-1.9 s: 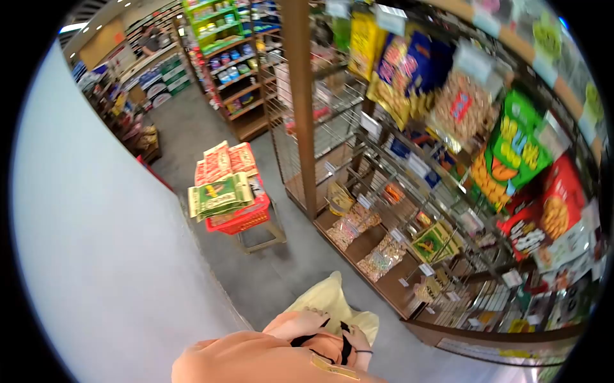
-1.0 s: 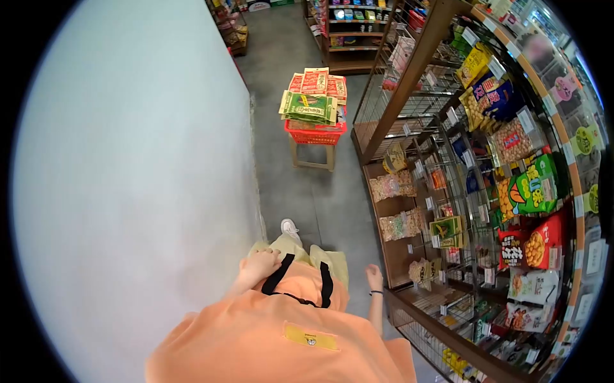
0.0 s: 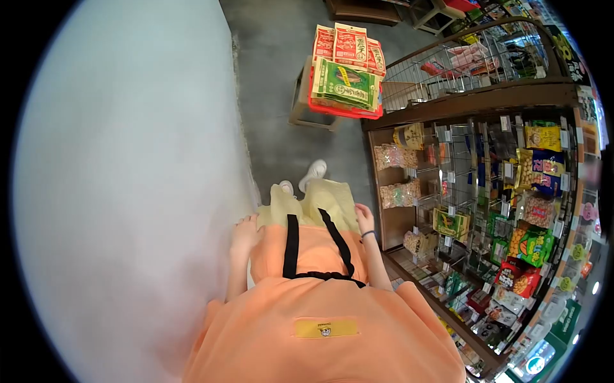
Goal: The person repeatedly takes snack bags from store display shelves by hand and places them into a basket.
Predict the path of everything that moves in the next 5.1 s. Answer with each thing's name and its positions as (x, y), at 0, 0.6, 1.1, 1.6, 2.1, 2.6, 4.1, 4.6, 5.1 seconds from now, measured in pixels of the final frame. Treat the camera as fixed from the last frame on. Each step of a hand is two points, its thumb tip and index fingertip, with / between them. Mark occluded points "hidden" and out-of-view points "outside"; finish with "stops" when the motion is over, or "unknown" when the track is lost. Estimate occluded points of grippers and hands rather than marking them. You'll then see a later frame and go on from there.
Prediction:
bunch of green sunflower seed bags: (345, 83) (345, 83) (349, 85) (344, 94) (350, 93) (347, 98) (399, 266) (417, 255) (412, 245)
left hand: (263, 228)/(256, 215) (327, 146)/(322, 137) (356, 72)/(355, 63) (351, 69)/(343, 64) (358, 71)/(350, 64) (354, 75)/(349, 72) (436, 267)/(433, 264) (447, 251)/(442, 251) (434, 245)/(431, 242)
right hand: (356, 208)/(355, 205) (355, 140)/(351, 139) (368, 109)/(361, 111) (359, 102)/(356, 109) (361, 98)/(364, 106) (362, 105)/(366, 111) (411, 287)/(411, 284) (432, 271)/(431, 271) (429, 254)/(429, 251)

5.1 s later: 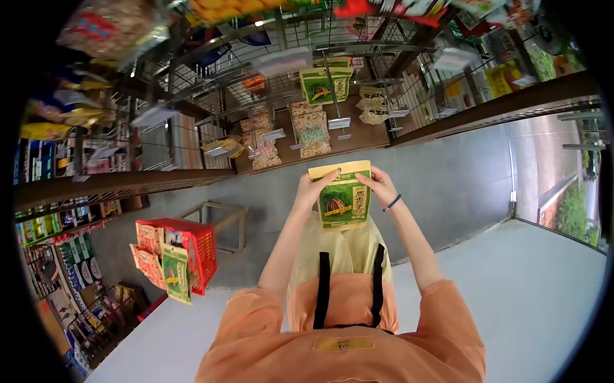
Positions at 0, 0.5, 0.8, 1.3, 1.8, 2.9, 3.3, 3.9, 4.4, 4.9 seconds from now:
bunch of green sunflower seed bags: (342, 196) (336, 145) (336, 134) (335, 127) (336, 123) (328, 90) (330, 92) (325, 99) stops
left hand: (335, 174)/(335, 174) (332, 131)/(330, 125) (331, 124)/(330, 116) (328, 118)/(328, 111) (327, 111)/(328, 106) (318, 78)/(315, 71) (320, 82)/(318, 74) (296, 158)/(289, 153) (347, 227)/(348, 223) (315, 277)/(308, 265)
right hand: (359, 175)/(356, 169) (349, 130)/(348, 123) (351, 127)/(351, 119) (350, 118)/(350, 109) (350, 115)/(351, 106) (340, 71)/(342, 65) (343, 80)/(348, 73) (356, 149)/(359, 146) (352, 225)/(347, 219) (389, 210)/(389, 215)

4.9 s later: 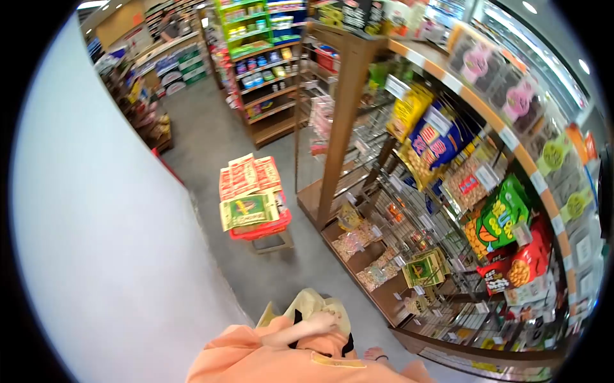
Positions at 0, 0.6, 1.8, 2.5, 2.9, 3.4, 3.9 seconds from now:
left hand: (335, 325)/(337, 316) (285, 350)/(280, 339) (221, 288)/(219, 279) (233, 209)/(231, 205) (235, 198)/(231, 196) (238, 202)/(235, 198) (236, 214)/(233, 208)
right hand: (372, 346)/(369, 348) (370, 337)/(369, 336) (297, 303)/(296, 302) (289, 254)/(286, 255) (264, 223)/(262, 230) (258, 220)/(258, 226) (259, 234)/(260, 237)

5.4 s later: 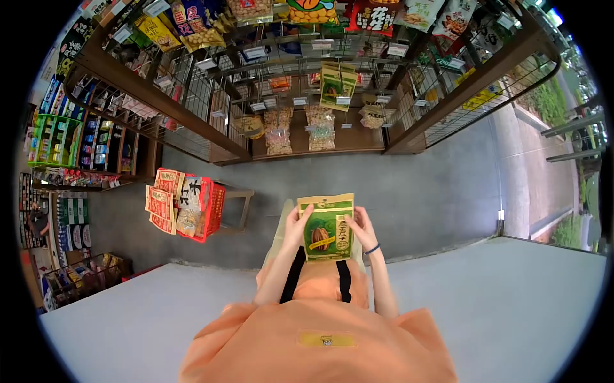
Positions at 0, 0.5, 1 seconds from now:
bunch of green sunflower seed bags: (327, 228) (330, 195) (341, 162)
left hand: (310, 206)/(313, 206) (316, 172)/(317, 173) (337, 144)/(336, 145)
right hand: (346, 216)/(348, 208) (345, 170)/(344, 173) (354, 145)/(352, 147)

